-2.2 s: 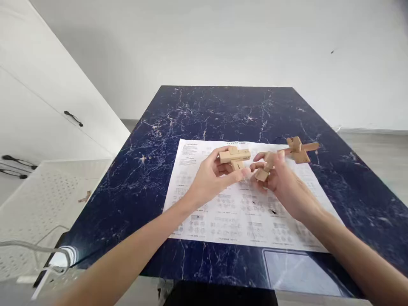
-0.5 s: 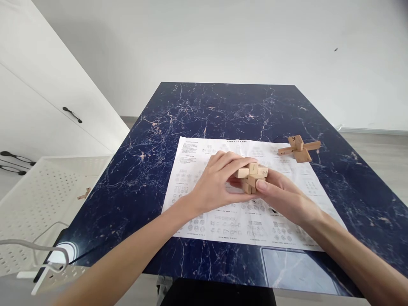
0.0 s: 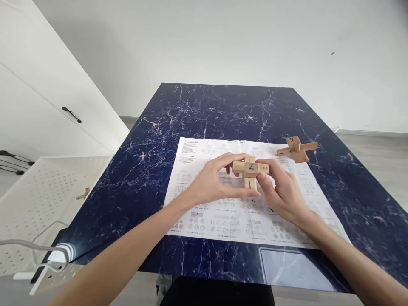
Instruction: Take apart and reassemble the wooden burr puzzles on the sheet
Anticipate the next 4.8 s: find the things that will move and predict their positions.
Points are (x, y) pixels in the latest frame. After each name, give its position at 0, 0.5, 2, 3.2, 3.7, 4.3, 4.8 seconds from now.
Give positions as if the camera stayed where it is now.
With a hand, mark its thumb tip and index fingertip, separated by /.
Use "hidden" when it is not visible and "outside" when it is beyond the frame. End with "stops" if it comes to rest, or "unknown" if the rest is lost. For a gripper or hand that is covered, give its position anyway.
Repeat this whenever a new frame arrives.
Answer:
flat slotted wooden slat marked 2: (300, 148) (300, 148) (300, 148) (300, 148) (300, 148) (300, 148) (291, 143)
notched wooden block marked 1: (250, 174) (249, 177) (281, 155) stops
notched wooden block marked 2: (251, 168) (253, 177) (282, 153) stops
notched wooden block marked 3: (254, 168) (245, 175) (278, 157) stops
left hand: (260, 197)/(259, 161) (256, 196)/(259, 161) (198, 142)/(198, 145) (198, 154)/(198, 157) (197, 153)/(194, 156) stops
right hand: (257, 171)/(252, 170) (257, 168)/(268, 192) (238, 174)/(241, 186) (238, 174)/(240, 187) (253, 169)/(252, 177) (303, 137)/(307, 131) (302, 137)/(298, 149)

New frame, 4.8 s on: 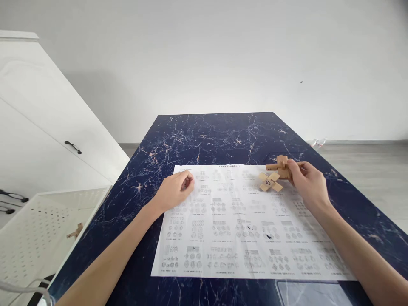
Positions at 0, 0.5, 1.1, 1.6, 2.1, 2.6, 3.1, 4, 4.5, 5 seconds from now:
flat wooden puzzle slat marked 1: (282, 168) (270, 165) (219, 212) (225, 211) (225, 209) (224, 204) (224, 203) (222, 208) (222, 212) (226, 190)
flat slotted wooden slat marked 2: (279, 167) (271, 168) (219, 208) (220, 207) (223, 206) (225, 203) (225, 207) (222, 204) (218, 203) (206, 185)
flat wooden puzzle slat marked 3: (282, 163) (275, 163) (220, 207) (224, 203) (225, 211) (224, 209) (224, 207) (222, 199) (217, 194) (204, 182)
left hand: (193, 182)/(191, 187) (194, 183)/(193, 186) (230, 246)/(228, 192) (230, 234)/(225, 185) (232, 246)/(228, 184) (230, 240)/(226, 182) (231, 237)/(230, 184) (215, 213)/(230, 200) (217, 196)/(222, 198) (203, 180)/(203, 178)
right hand: (288, 161)/(288, 172) (280, 169)/(277, 165) (233, 216)/(228, 206) (231, 214)/(232, 214) (232, 208)/(233, 219) (237, 206)/(233, 211) (237, 213)/(235, 217) (235, 216)/(227, 200) (235, 212)/(227, 204) (236, 200)/(235, 184)

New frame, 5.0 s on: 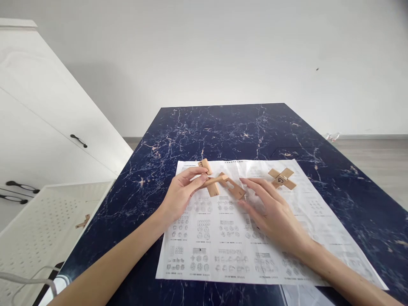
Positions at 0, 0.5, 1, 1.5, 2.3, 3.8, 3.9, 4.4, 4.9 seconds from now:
flat wooden puzzle slat marked 1: (232, 186) (227, 186) (227, 186) (227, 186) (221, 191) (174, 175) stops
flat slotted wooden slat marked 2: (211, 181) (225, 217) (225, 227) (245, 180) (223, 182) (179, 168) stops
flat wooden puzzle slat marked 3: (208, 178) (224, 209) (220, 205) (203, 184) (212, 202) (171, 185) stops
notched wooden block marked 1: (282, 178) (282, 178) (282, 178) (282, 178) (282, 178) (242, 202) (243, 207) (228, 201) (221, 202)
notched wooden block marked 2: (282, 178) (282, 178) (282, 178) (282, 178) (282, 178) (239, 202) (239, 205) (227, 200) (222, 202)
notched wooden block marked 3: (280, 180) (280, 180) (280, 180) (280, 180) (280, 180) (246, 196) (247, 200) (233, 201) (227, 202)
left hand: (208, 175)/(208, 173) (225, 197)/(222, 185) (221, 189)/(218, 181) (206, 174)/(204, 170) (233, 215)/(234, 189) (218, 199)/(223, 200) (218, 199)/(224, 199) (232, 230)/(228, 186) (229, 222)/(227, 187)
right hand: (243, 197)/(241, 180) (240, 220)/(231, 217) (243, 230)/(233, 230) (255, 184)/(250, 190) (238, 209)/(231, 190) (246, 197)/(240, 197) (245, 198)/(241, 205) (240, 207)/(233, 199) (241, 211)/(237, 199)

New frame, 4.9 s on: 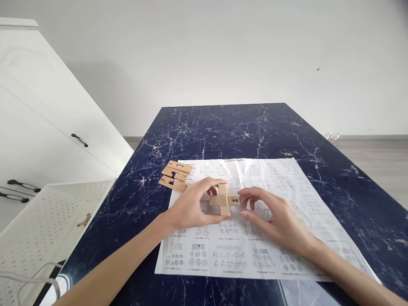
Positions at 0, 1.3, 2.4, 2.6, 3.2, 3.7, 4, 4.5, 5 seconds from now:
notched wooden block marked 1: (222, 201) (226, 206) (218, 211) (211, 206) (212, 191) (219, 205) (223, 200) (229, 207) (241, 226)
notched wooden block marked 2: (223, 200) (229, 207) (238, 216) (233, 204) (230, 188) (217, 180) stops
notched wooden block marked 3: (228, 201) (234, 209) (229, 216) (223, 213) (216, 189) (230, 206) (235, 205) (238, 209) (244, 191)
left hand: (230, 220)/(228, 186) (234, 234)/(235, 197) (248, 250)/(245, 214) (244, 235)/(242, 202) (209, 173)/(223, 171) (230, 196)/(239, 192) (234, 201)/(232, 208) (234, 209)/(228, 203) (238, 228)/(243, 226)
right hand: (242, 209)/(238, 197) (242, 214)/(242, 214) (239, 218)/(250, 232) (235, 217)/(241, 214) (239, 206)/(233, 181) (238, 210)/(232, 204) (240, 208)/(239, 206) (239, 209)/(250, 225) (250, 184)/(271, 209)

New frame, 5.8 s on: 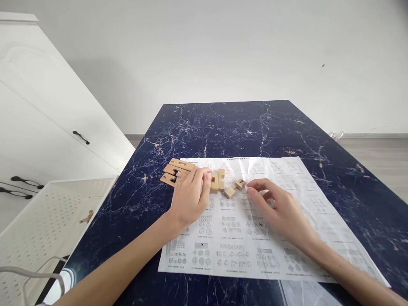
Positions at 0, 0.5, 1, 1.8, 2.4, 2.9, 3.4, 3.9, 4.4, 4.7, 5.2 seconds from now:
notched wooden block marked 1: (212, 181) (208, 173) (208, 173) (208, 173) (192, 168) stops
notched wooden block marked 2: (221, 178) (221, 178) (221, 178) (221, 178) (198, 167) (197, 172) stops
notched wooden block marked 3: (235, 188) (227, 181) (227, 181) (227, 181) (205, 164) (204, 170) stops
left hand: (208, 176)/(212, 173) (232, 221)/(224, 227) (229, 209)/(218, 216) (234, 210)/(226, 208) (222, 191)/(224, 182) (232, 213)/(231, 213) stops
right hand: (248, 189)/(245, 190) (248, 206)/(245, 215) (247, 212)/(241, 220) stops

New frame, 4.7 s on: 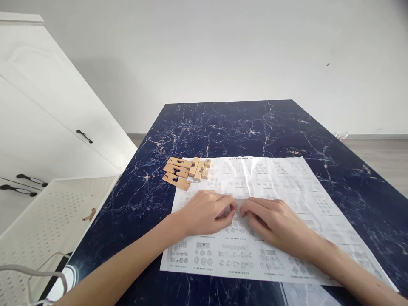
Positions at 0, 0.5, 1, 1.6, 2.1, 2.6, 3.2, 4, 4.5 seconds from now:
flat wooden puzzle slat marked 1: (177, 171) (177, 171) (177, 171) hidden hidden (185, 172) (191, 178) (219, 192) (221, 194)
flat slotted wooden slat marked 2: (180, 162) (180, 162) (180, 162) hidden hidden (185, 168) (190, 175) (222, 189) (223, 192)
flat wooden puzzle slat marked 3: (176, 181) (176, 181) (176, 181) (176, 181) (176, 181) (183, 180) (192, 189) (232, 210) (255, 188)
left hand: (232, 212)/(232, 213) (232, 212)/(232, 213) (198, 171)/(198, 185) (184, 159)/(184, 165) (183, 158)/(180, 167) (184, 158)/(178, 177) (183, 160)/(184, 188) (214, 172)/(224, 188) (231, 203)/(231, 171)
right hand: (250, 212)/(244, 221) (249, 212)/(245, 221) (249, 211)/(244, 221) (249, 212)/(244, 221) (249, 211)/(244, 221) (249, 212)/(244, 221) (249, 213)/(243, 221) (245, 209)/(254, 220) (268, 180)/(279, 202)

